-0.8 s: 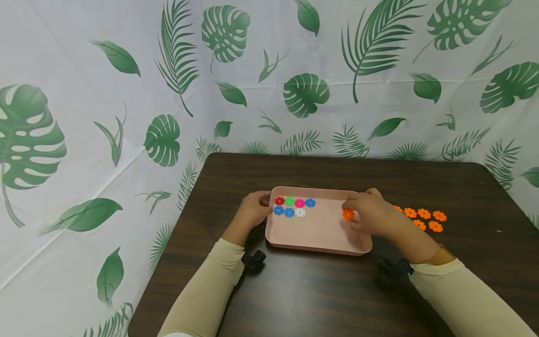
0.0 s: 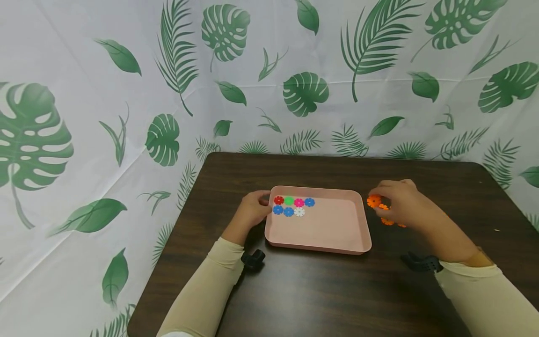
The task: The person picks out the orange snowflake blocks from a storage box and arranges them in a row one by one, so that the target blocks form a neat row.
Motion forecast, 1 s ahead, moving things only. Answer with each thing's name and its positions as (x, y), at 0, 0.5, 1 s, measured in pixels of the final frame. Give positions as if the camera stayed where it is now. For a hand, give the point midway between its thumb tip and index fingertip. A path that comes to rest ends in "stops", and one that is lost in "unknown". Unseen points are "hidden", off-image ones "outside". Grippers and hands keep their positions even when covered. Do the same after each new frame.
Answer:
orange snowflake block: (374, 201) (417, 193) (449, 211)
right hand: (375, 203) (418, 196) (452, 212)

